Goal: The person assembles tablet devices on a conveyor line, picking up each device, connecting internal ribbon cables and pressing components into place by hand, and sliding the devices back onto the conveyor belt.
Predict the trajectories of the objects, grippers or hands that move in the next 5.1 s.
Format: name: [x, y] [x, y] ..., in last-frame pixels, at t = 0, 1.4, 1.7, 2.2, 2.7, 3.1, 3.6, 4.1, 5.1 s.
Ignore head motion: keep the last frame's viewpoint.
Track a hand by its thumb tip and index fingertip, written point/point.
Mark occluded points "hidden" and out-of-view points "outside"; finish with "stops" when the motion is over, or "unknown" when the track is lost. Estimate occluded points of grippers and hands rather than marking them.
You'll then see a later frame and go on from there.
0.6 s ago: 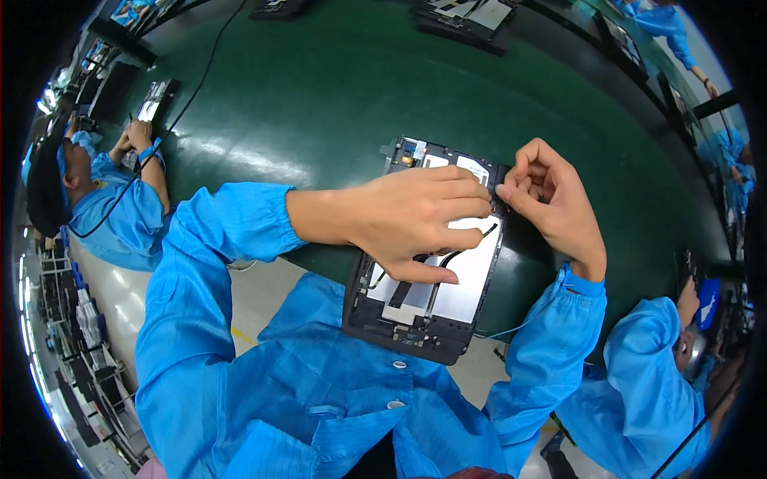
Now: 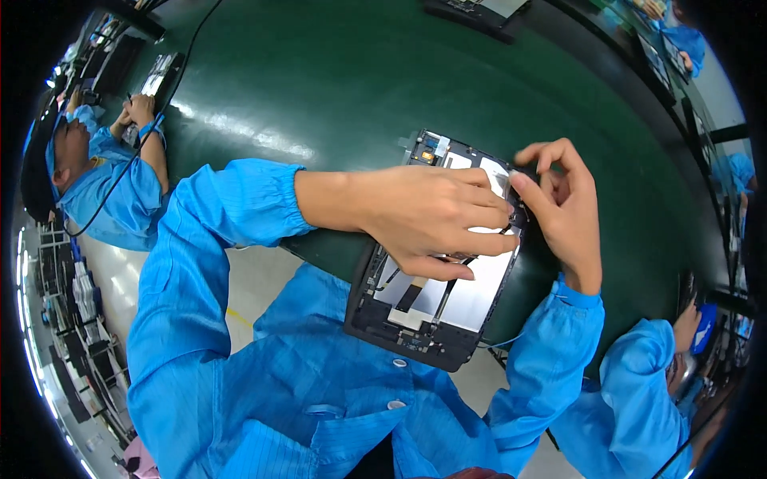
left hand: [461, 271]/[507, 240] [387, 219]/[432, 198] [336, 317]/[371, 264] [358, 307]/[350, 262] [353, 322]/[355, 274] [366, 319]/[365, 274] [387, 273]/[372, 237] [378, 275]/[391, 232] [389, 257]/[386, 227]
right hand: [516, 181]/[540, 174] [523, 213]/[522, 157] [537, 180]/[554, 140] [421, 259]/[415, 236] [425, 260]/[428, 253] [428, 223]/[437, 222] [433, 220]/[436, 214] [440, 226]/[456, 227] [430, 221]/[442, 216]

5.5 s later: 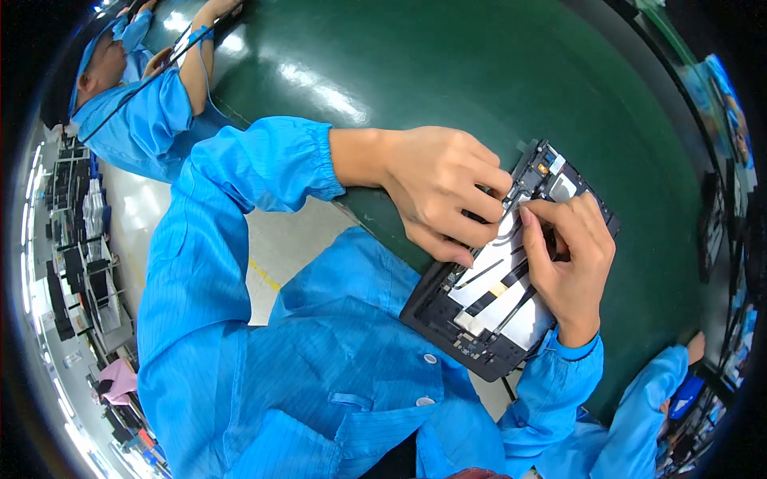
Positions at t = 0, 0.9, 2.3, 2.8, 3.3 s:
left hand: [465, 261]/[487, 224] [451, 262]/[486, 221] [485, 219]/[510, 187] [502, 215]/[520, 192] [482, 185]/[506, 161]
right hand: [527, 217]/[531, 212] [527, 215]/[531, 208] [546, 194]/[554, 198] [549, 193]/[557, 193] [543, 167]/[582, 134]

